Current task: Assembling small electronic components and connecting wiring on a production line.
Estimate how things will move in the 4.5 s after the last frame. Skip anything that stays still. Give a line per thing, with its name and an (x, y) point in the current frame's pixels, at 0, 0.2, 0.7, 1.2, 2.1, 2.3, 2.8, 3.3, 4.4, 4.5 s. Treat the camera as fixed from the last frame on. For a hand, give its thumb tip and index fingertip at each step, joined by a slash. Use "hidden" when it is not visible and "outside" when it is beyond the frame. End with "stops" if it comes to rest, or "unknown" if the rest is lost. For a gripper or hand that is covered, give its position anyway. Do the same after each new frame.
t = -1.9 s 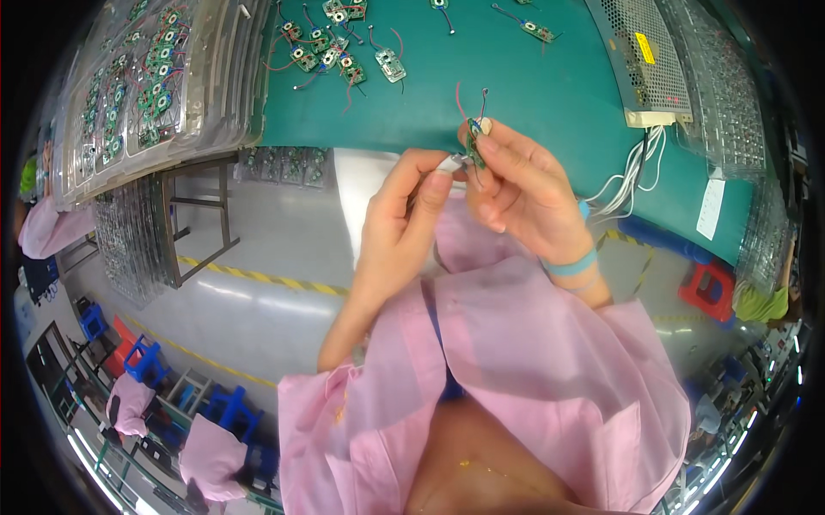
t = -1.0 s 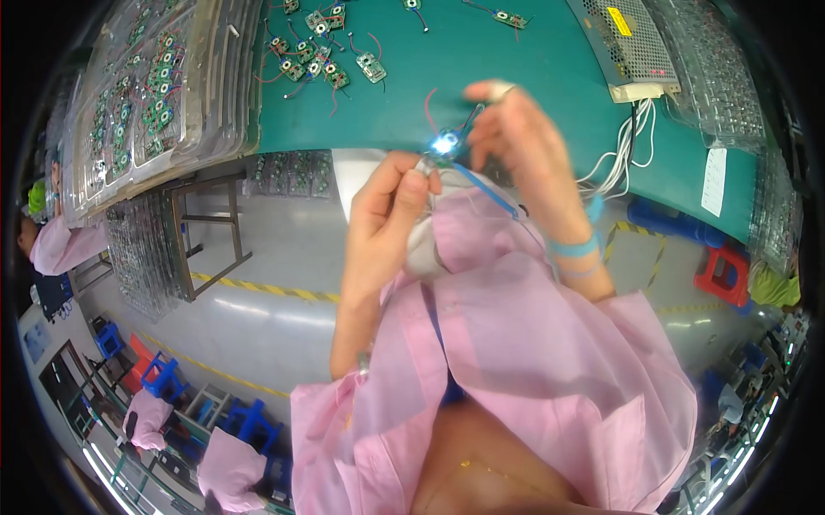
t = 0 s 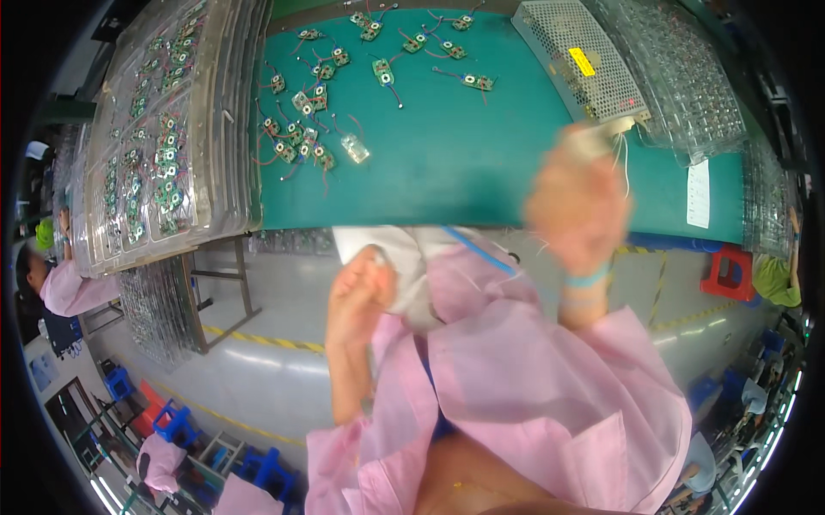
white test cable with plug: (379, 259) (364, 237) (374, 232) (392, 229) (422, 230) (424, 232) (415, 238) (399, 243) (377, 263) (376, 255)
small green wired circuit board: (586, 148) (543, 153) (476, 164) stops
small green wired circuit board: (478, 82) (478, 82) (478, 82) (483, 79) (435, 207) (434, 211) (426, 214) (416, 223) (552, 130) (539, 121)
left hand: (364, 262)/(379, 267) (361, 244)/(375, 255) (367, 237)/(382, 252) (384, 236)/(398, 246) (419, 249)/(427, 235) (419, 250)/(423, 237) (412, 249)/(421, 235) (397, 255)/(409, 240) (374, 261)/(392, 261) (370, 255)/(386, 257)
right hand: (585, 180)/(572, 192) (484, 153)/(494, 149) (497, 95)/(512, 89) (484, 96)/(495, 87) (445, 208)/(418, 205) (448, 208)/(425, 212) (431, 227)/(407, 221) (449, 203)/(412, 210) (577, 114)/(553, 163) (541, 115)/(526, 149)

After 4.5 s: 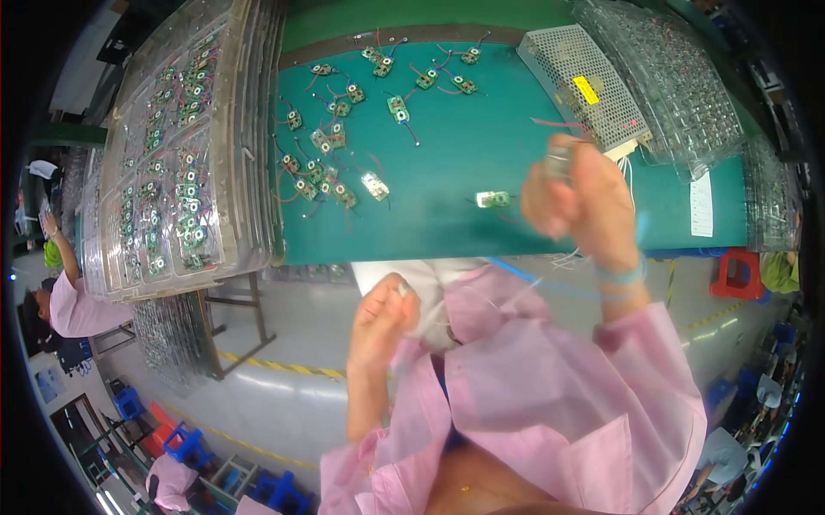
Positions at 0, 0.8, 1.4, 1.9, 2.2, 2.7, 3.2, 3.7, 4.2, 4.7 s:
white test cable with plug: (402, 287) (385, 273) (382, 271) (448, 275) (456, 283) (464, 291) (455, 298) (440, 289) (445, 328) (437, 242)
small green wired circuit board: (559, 162) (496, 175) stops
small green wired circuit board: (398, 108) (398, 108) (409, 130) (463, 269) (478, 277) (482, 288) (468, 295) (462, 286) (490, 325) (485, 198)
left hand: (398, 288)/(412, 289) (375, 275)/(389, 286) (372, 275)/(390, 282) (434, 280)/(456, 286) (443, 290)/(463, 299) (449, 297)/(467, 307) (444, 300)/(455, 312) (425, 291)/(441, 292) (422, 320)/(436, 321) (429, 245)/(442, 262)
right hand: (562, 157)/(548, 189) (430, 101)/(440, 92) (413, 130)/(417, 133) (466, 260)/(443, 253) (477, 263)/(453, 260) (484, 278)/(460, 269) (471, 292)/(455, 287) (466, 286)/(482, 315) (530, 305)/(528, 339) (507, 172)/(516, 155)

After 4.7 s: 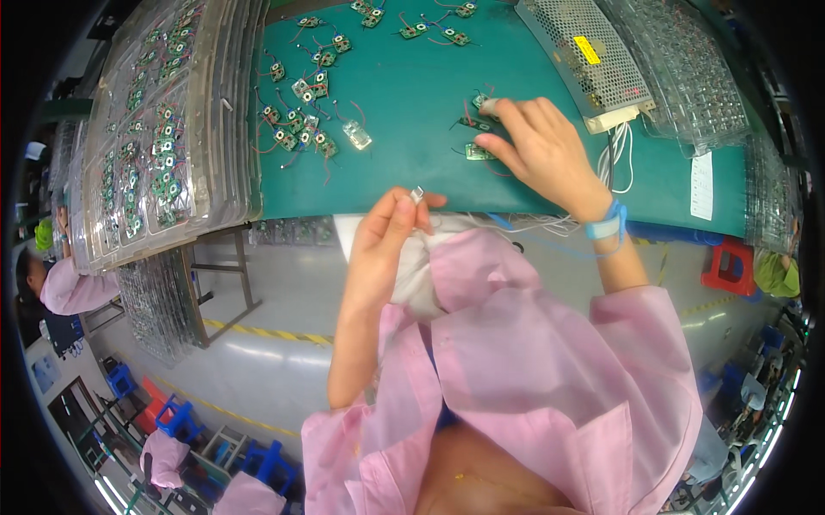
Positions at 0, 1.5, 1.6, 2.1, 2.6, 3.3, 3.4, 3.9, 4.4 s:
white test cable with plug: (416, 196) (388, 186) (403, 185) (419, 201) (413, 208) stops
small green wired circuit board: (456, 36) (448, 98) (437, 135) (431, 177) (428, 190) (434, 184) (434, 184) (434, 185) (426, 184)
left hand: (408, 199)/(422, 217) (378, 196)/(402, 203) (390, 195)/(414, 198) (411, 216)/(423, 208) (413, 221)/(418, 208) (414, 223)/(420, 208) (414, 223)/(421, 208) (413, 224)/(423, 210) (410, 222)/(415, 210)
right hand: (494, 126)/(503, 109) (459, 106)/(449, 112) (449, 140)/(434, 145) (448, 180)/(426, 181) (444, 190)/(414, 185) (450, 187)/(420, 179) (450, 188)/(420, 179) (451, 193)/(420, 184) (439, 195)/(406, 188)

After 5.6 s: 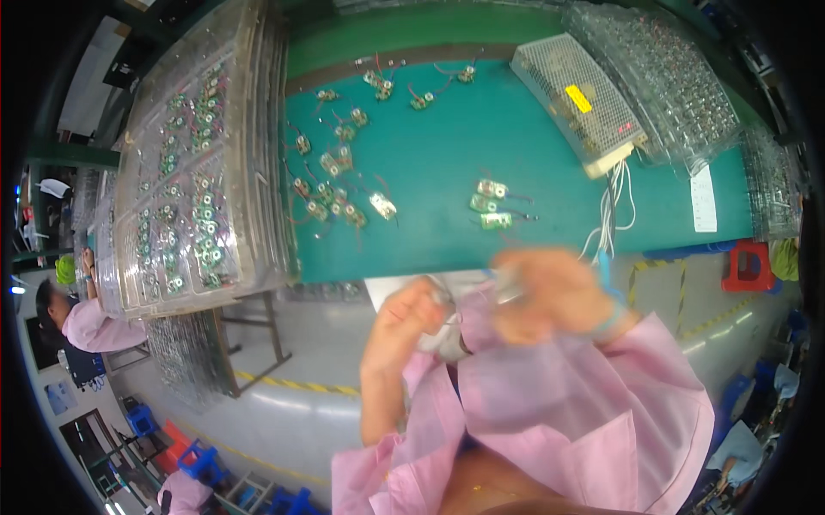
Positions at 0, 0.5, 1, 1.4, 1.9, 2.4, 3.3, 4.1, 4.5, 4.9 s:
white test cable with plug: (440, 296) (407, 244) (405, 236) (407, 239) (462, 270) (479, 289) (447, 284) (391, 240) (390, 241) (401, 237)
small green wired circuit board: (507, 286) (483, 176) stops
small green wired circuit board: (465, 73) (465, 73) (471, 73) (496, 122) (479, 265) (499, 288) (466, 275) (483, 160) stops
left hand: (420, 313)/(435, 315) (399, 250)/(412, 262) (401, 246)/(414, 258) (404, 246)/(416, 259) (450, 277)/(463, 292) (464, 296)/(473, 313) (435, 292)/(452, 300) (386, 247)/(402, 260) (385, 245)/(401, 263) (393, 245)/(408, 259)
right hand: (531, 274)/(504, 292) (506, 165)/(507, 144) (471, 72)/(468, 59) (491, 114)/(491, 113) (481, 255)/(464, 254) (500, 276)/(481, 274) (472, 275)/(462, 288) (513, 149)/(511, 134) (483, 112)/(480, 97) (428, 99)/(423, 86)

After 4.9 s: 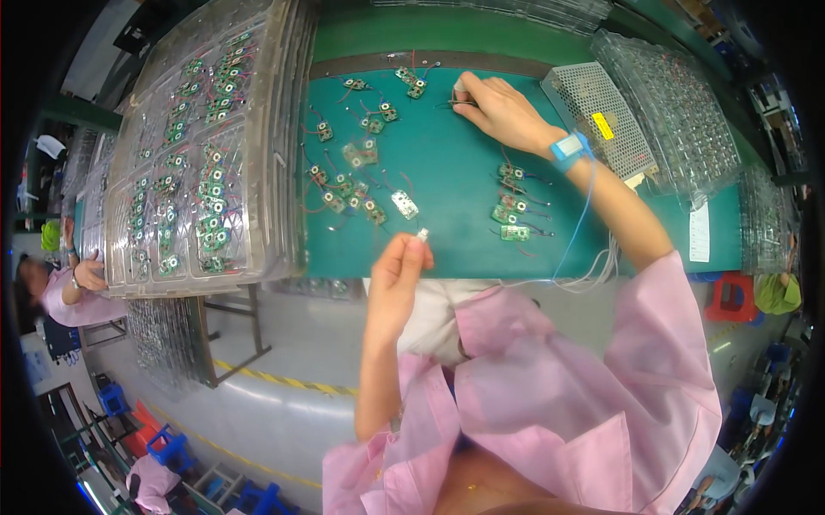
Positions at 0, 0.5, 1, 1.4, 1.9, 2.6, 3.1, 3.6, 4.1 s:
white test cable with plug: (423, 236) (459, 252) (475, 278) (463, 279) (455, 307) (376, 36) (393, 105) stops
small green wired circuit board: (512, 171) (512, 171) (512, 171) (512, 171) (512, 171) (512, 171) (512, 171) (507, 171) (512, 149)
small green wired circuit board: (462, 100) (479, 245) (496, 283) (484, 283) (480, 307) (520, 143) (511, 146) (511, 161) (518, 143)
left hand: (415, 242)/(428, 258) (447, 262)/(458, 280) (463, 289)/(471, 308) (460, 284)/(465, 303) (450, 302)/(462, 309) (394, 57)/(390, 67) (491, 173)/(496, 147) (480, 187)/(487, 164) (508, 158)/(500, 139)
right hand: (462, 103)/(459, 89) (492, 240)/(470, 234) (504, 272)/(483, 272) (493, 274)/(481, 280) (500, 297)/(481, 330) (527, 155)/(534, 143) (525, 157)/(532, 144) (520, 171)/(529, 162) (527, 165)/(530, 155)

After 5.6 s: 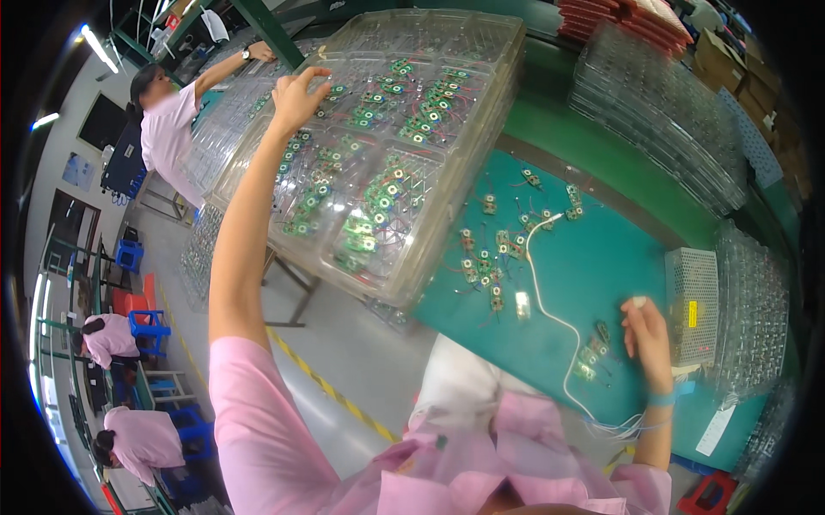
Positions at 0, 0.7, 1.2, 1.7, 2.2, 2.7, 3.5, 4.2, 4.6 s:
small green wired circuit board: (598, 346) (598, 346) (598, 346) (604, 341) (610, 337) (616, 332) (323, 76) hidden hidden
small green wired circuit board: (604, 332) (604, 332) (604, 332) (612, 327) (625, 331) (638, 315) (322, 67) hidden hidden
left hand: (323, 88)/(322, 80) (361, 140)/(376, 127) (552, 354)/(570, 342) (583, 328)/(595, 315) (613, 318)/(613, 310) (621, 313)/(616, 314) (324, 61)/(326, 73) (319, 69)/(304, 71) (455, 200)/(470, 181)
right hand: (634, 307)/(626, 309) (617, 348)/(626, 330) (605, 339)/(617, 325) (608, 333)/(621, 325) (627, 336)/(627, 329) (635, 327)/(640, 323) (632, 328)/(623, 326) (624, 322)/(619, 319) (592, 347)/(605, 333)

